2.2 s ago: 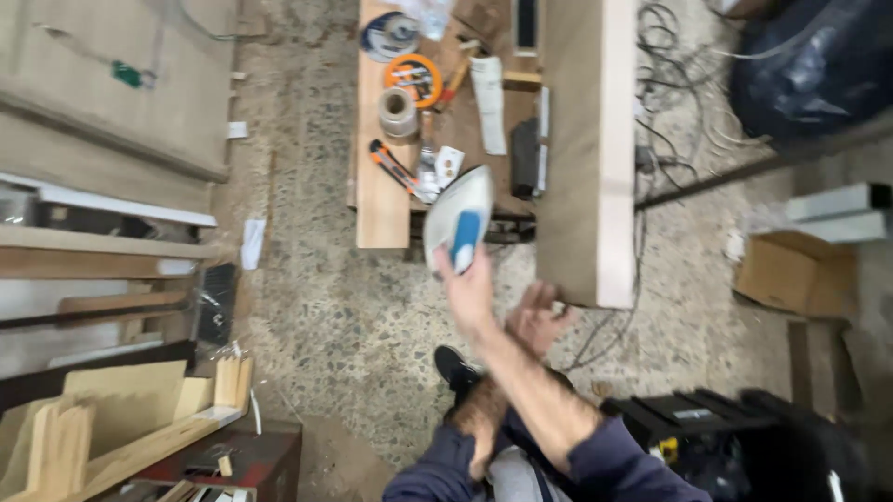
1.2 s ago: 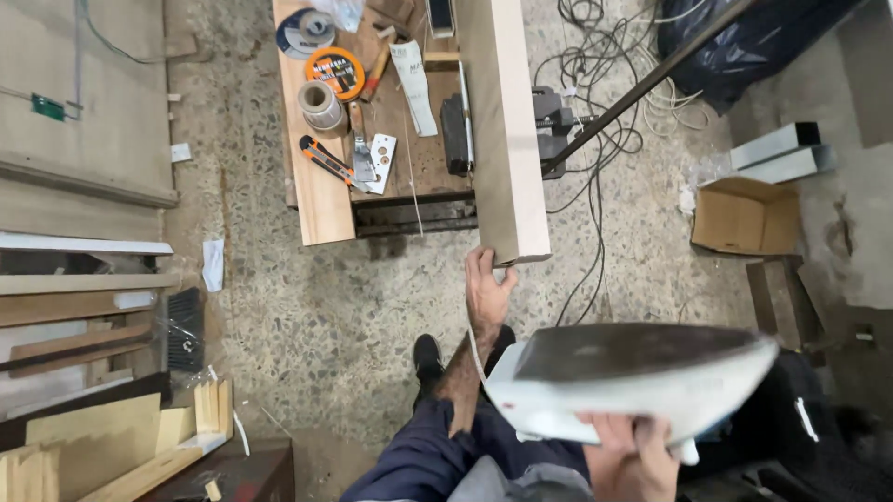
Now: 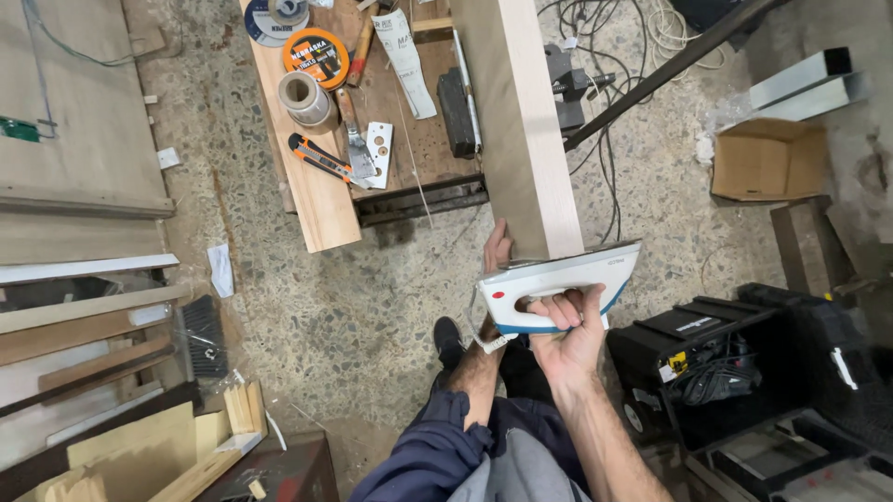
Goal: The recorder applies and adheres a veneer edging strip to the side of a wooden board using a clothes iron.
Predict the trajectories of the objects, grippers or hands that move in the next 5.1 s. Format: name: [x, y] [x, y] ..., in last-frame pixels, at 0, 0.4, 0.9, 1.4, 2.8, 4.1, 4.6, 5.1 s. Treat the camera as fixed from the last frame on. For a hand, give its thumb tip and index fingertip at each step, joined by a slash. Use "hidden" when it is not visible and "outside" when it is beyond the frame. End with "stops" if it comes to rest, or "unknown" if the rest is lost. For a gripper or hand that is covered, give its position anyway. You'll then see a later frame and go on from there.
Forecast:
left hand: [539, 266]/[510, 232] [531, 259]/[509, 234] [522, 254]/[508, 233] [528, 259]/[509, 234] [534, 264]/[511, 232] [488, 331]/[494, 310] [514, 245]/[565, 226] [517, 244]/[564, 222]
right hand: [608, 285]/[584, 313] [611, 285]/[586, 312] [619, 285]/[591, 314] [620, 283]/[593, 315] [610, 285]/[585, 313] [594, 287]/[573, 315] [583, 289]/[562, 307] [578, 288]/[557, 310]

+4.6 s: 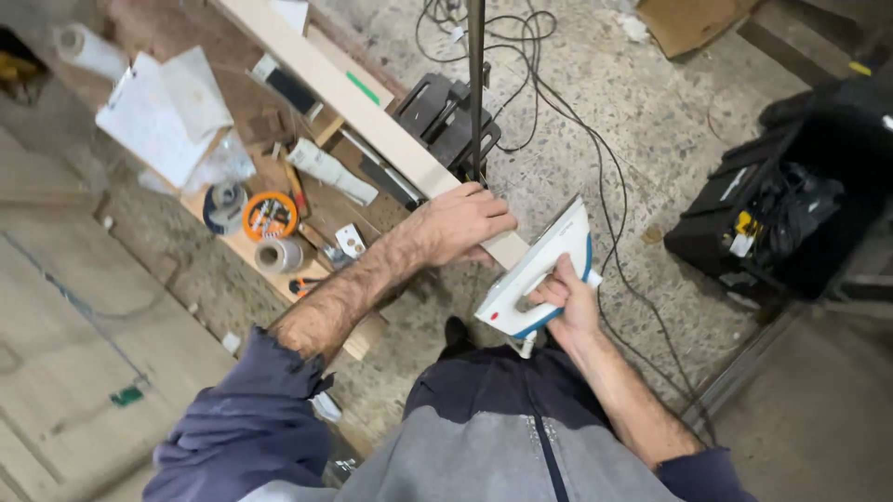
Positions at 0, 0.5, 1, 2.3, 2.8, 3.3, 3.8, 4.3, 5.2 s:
left hand: [481, 266]/[508, 226] [482, 265]/[501, 227] [477, 267]/[502, 231] [463, 254]/[495, 229] [461, 250]/[495, 226] [467, 244]/[492, 228] [465, 247]/[493, 230] [478, 251]/[493, 229] [475, 245]/[490, 226]
right hand: [568, 254]/[562, 278] [566, 254]/[562, 282] [554, 260]/[543, 270] [538, 258]/[532, 268] [535, 266]/[530, 271] [527, 268]/[525, 266] [530, 269]/[528, 274] [522, 282]/[523, 289] [526, 272]/[528, 287]

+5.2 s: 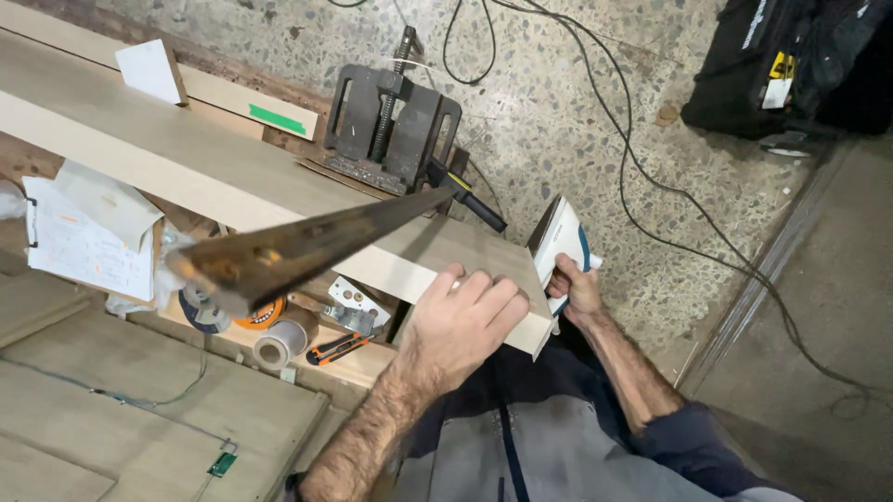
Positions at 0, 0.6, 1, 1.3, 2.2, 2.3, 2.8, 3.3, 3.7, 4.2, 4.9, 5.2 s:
white and blue clothes iron: [561, 254] [565, 273] [574, 288] [578, 298] [606, 283] [608, 284] [618, 276] [623, 275] [609, 271] [721, 262] [847, 105] outside
left hand: [506, 327]/[516, 300] [490, 327]/[514, 304] [484, 328]/[516, 300] [485, 331]/[518, 302] [492, 324]/[516, 297] [472, 349]/[475, 331] [371, 365]/[365, 358] [375, 354]/[371, 345] [416, 349]/[405, 336] [462, 370]/[456, 358] [578, 338]/[529, 325] [548, 311]/[535, 323]
right hand: [560, 257]/[567, 271] [575, 263]/[581, 283] [595, 275]/[592, 292] [610, 284]/[602, 300] [640, 261]/[620, 275] [642, 261]/[622, 277] [653, 260]/[656, 291] [660, 263]/[653, 286] [646, 250]/[640, 282] [736, 261]/[741, 276] [843, 121]/[863, 120] outside

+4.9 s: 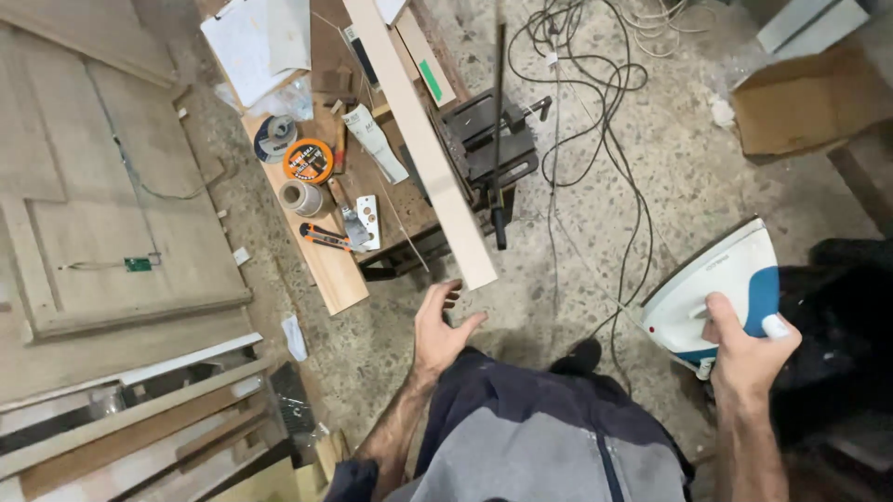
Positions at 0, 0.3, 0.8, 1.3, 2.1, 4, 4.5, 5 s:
white and blue clothes iron: [717, 296] [757, 146] outside outside outside outside outside [592, 17]
small brown wooden block: hidden hidden hidden hidden outside outside outside [644, 129]
left hand: [484, 321]/[463, 290] [481, 292]/[467, 293] unknown
right hand: [710, 302]/[721, 311] [756, 142]/[767, 145] outside outside outside outside unknown

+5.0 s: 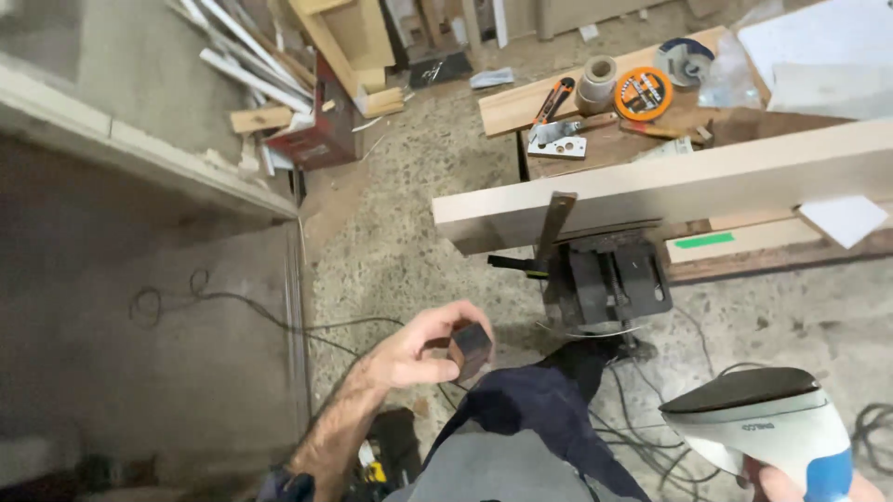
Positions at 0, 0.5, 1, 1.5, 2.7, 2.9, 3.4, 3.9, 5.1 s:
white and blue clothes iron: [706, 427] [526, 481] [403, 364] [379, 234] [431, 220] [430, 220] [428, 221] [429, 222] [439, 227]
small brown wooden block: [470, 350] [393, 122] [519, 171] [477, 226] [490, 257] stops
left hand: [459, 373]/[486, 336] [383, 145]/[408, 113] [505, 170]/[536, 170] [474, 209]/[481, 235] [481, 247]/[502, 269] stops

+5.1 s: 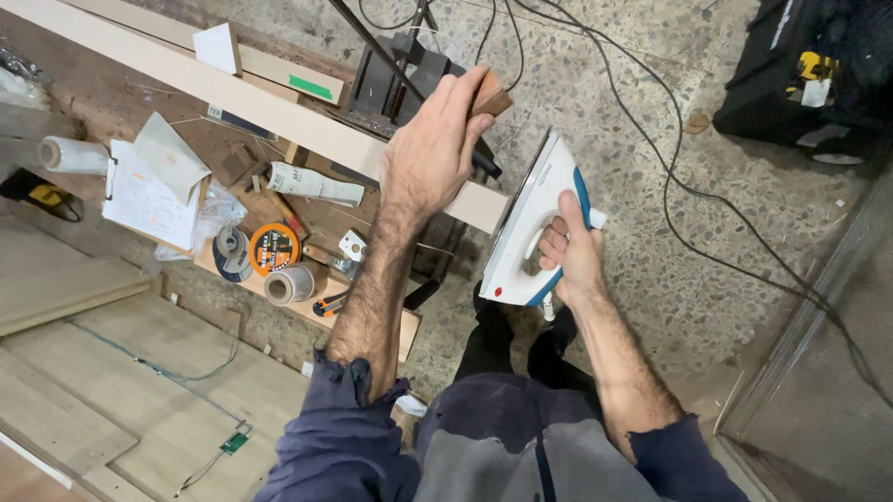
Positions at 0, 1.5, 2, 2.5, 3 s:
white and blue clothes iron: [534, 223] [533, 230] [530, 230] [518, 271] [402, 245]
small brown wooden block: [490, 95] [489, 104] [490, 101] [490, 104] [339, 308]
left hand: [489, 115]/[480, 66] [489, 124]/[480, 76] [491, 123]/[483, 73] [489, 123]/[480, 76] [353, 325]/[324, 280]
right hand: [567, 196]/[569, 235] [557, 204]/[559, 235] [553, 206]/[555, 234] [519, 255]/[523, 272] [429, 296]/[419, 274]

